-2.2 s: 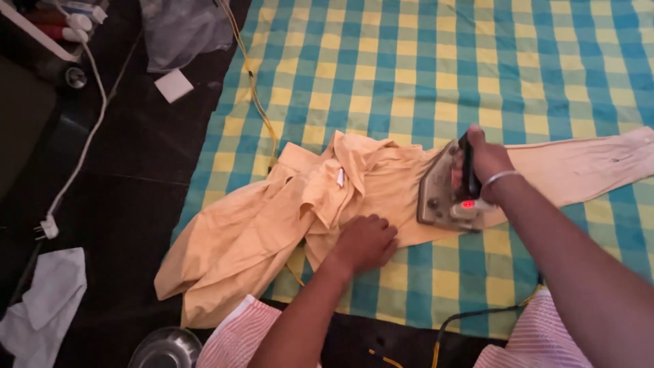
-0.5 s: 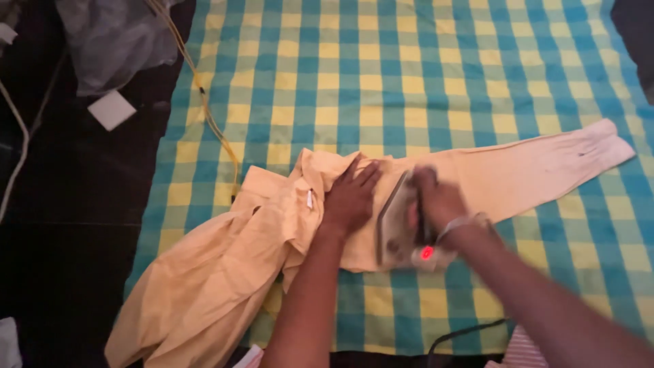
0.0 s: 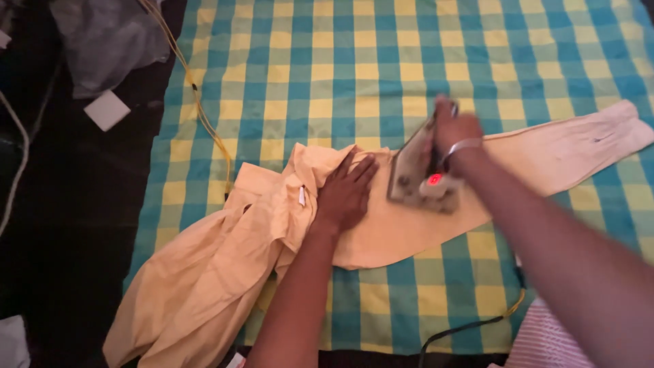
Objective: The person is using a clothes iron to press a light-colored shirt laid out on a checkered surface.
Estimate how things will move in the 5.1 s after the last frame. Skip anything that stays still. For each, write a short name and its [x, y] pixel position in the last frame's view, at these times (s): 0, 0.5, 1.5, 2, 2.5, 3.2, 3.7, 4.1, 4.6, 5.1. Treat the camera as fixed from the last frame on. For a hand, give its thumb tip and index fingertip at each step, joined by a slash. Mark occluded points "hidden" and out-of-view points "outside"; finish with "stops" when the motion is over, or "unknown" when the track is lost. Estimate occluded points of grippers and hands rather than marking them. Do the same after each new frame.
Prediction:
metal clothes iron with black handle: [425, 169] [457, 234] [511, 196] [518, 150] [530, 157] [540, 203] [514, 174] [489, 209] [458, 218] [439, 172]
left hand: [367, 187]/[376, 164] [378, 190]/[385, 168] [417, 194]/[417, 164] [450, 186]/[445, 153] [465, 203]/[447, 160] [460, 202]/[447, 164] [452, 197]/[447, 164] [406, 205]/[405, 175] [372, 210]/[375, 183] [365, 211]/[373, 183]
right hand: [437, 98]/[432, 133] [467, 169]/[465, 207] [528, 130]/[522, 164] [538, 81]/[531, 116] [556, 87]/[552, 123] [558, 137]/[549, 168] [533, 105]/[521, 137] [507, 142]/[493, 172] [476, 155]/[462, 184] [460, 98]/[449, 131]

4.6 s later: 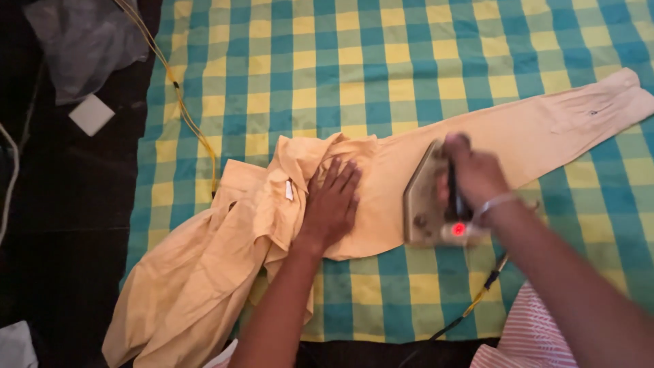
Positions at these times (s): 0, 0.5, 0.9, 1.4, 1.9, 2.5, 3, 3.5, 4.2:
metal clothes iron with black handle: [439, 200] [420, 156] [388, 219] [432, 179] [493, 108] [640, 250] outside stops
light orange shirt: [296, 210] [296, 210] [296, 210] [296, 210] [296, 210] [296, 210] [296, 210] [348, 187] [342, 197]
left hand: [357, 198]/[358, 171] [351, 199]/[356, 171] [347, 199]/[355, 175] [377, 196]/[374, 168] [396, 191]/[390, 161] [393, 193]/[389, 163] [414, 215]/[408, 181] [437, 218]/[425, 174] [467, 203]/[438, 146]
right hand: [452, 136]/[442, 166] [435, 79]/[428, 113] [395, 158]/[388, 192] [452, 113]/[440, 152] [551, 33]/[537, 53] outside [644, 87]/outside [625, 88]/[638, 82] [586, 112]/[611, 74]

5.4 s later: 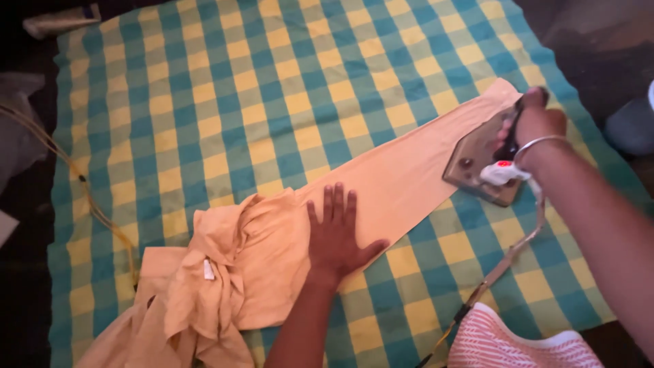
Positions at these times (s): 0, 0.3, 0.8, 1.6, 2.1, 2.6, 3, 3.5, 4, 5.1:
metal clothes iron with black handle: [488, 158] [483, 180] [495, 176] [452, 134] [416, 159] [423, 120] [407, 128] [414, 126] [510, 128] [525, 139]
right hand: [528, 87]/[511, 115] [527, 110]/[507, 139] [533, 107]/[518, 136] [474, 61]/[458, 92] [451, 88]/[432, 113] [483, 61]/[452, 77] [465, 75]/[451, 113] [464, 65]/[446, 81] [546, 60]/[532, 89] [559, 73]/[544, 107]

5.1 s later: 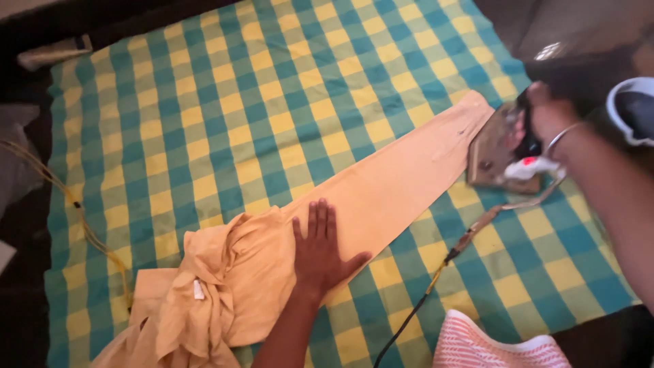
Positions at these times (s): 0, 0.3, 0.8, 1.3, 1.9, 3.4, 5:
metal clothes iron with black handle: [507, 149] [491, 157] [478, 123] [478, 226] [447, 156] [541, 315] [541, 315]
light orange shirt: [261, 274] [261, 274] [261, 274] [261, 274] [261, 274] [200, 324] hidden
left hand: [368, 256]/[326, 206] [370, 257]/[326, 205] [367, 259]/[324, 209] [363, 258]/[321, 207] [362, 257]/[321, 206] outside unknown
right hand: [536, 83]/[524, 117] [509, 93]/[503, 123] [498, 48]/[487, 76] [480, 171]/[479, 199] [446, 95]/[445, 124] outside unknown

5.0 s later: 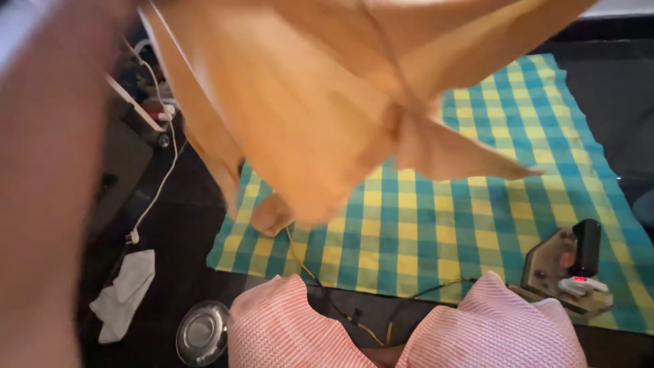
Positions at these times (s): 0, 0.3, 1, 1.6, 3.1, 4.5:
light orange shirt: hidden [408, 61] [335, 187] [346, 171] [422, 155] [410, 107]

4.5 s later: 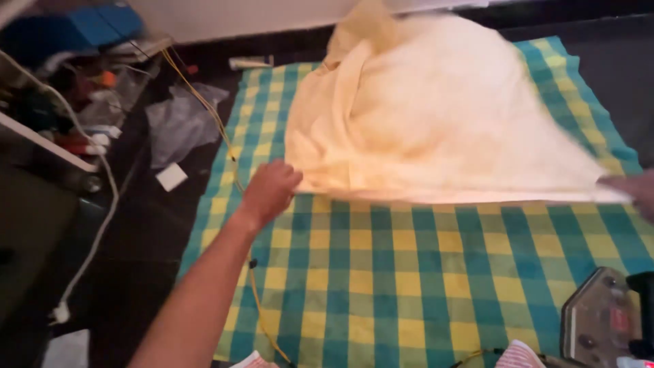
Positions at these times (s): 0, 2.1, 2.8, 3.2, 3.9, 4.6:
light orange shirt: [424, 121] [426, 205] [421, 205] [422, 213] [432, 221] [441, 202]
left hand: [291, 189]/[297, 183] [332, 278]/[331, 269] [309, 228]/[290, 229] [311, 261]/[292, 259] [314, 312]/[304, 314] [411, 204]/[413, 199]

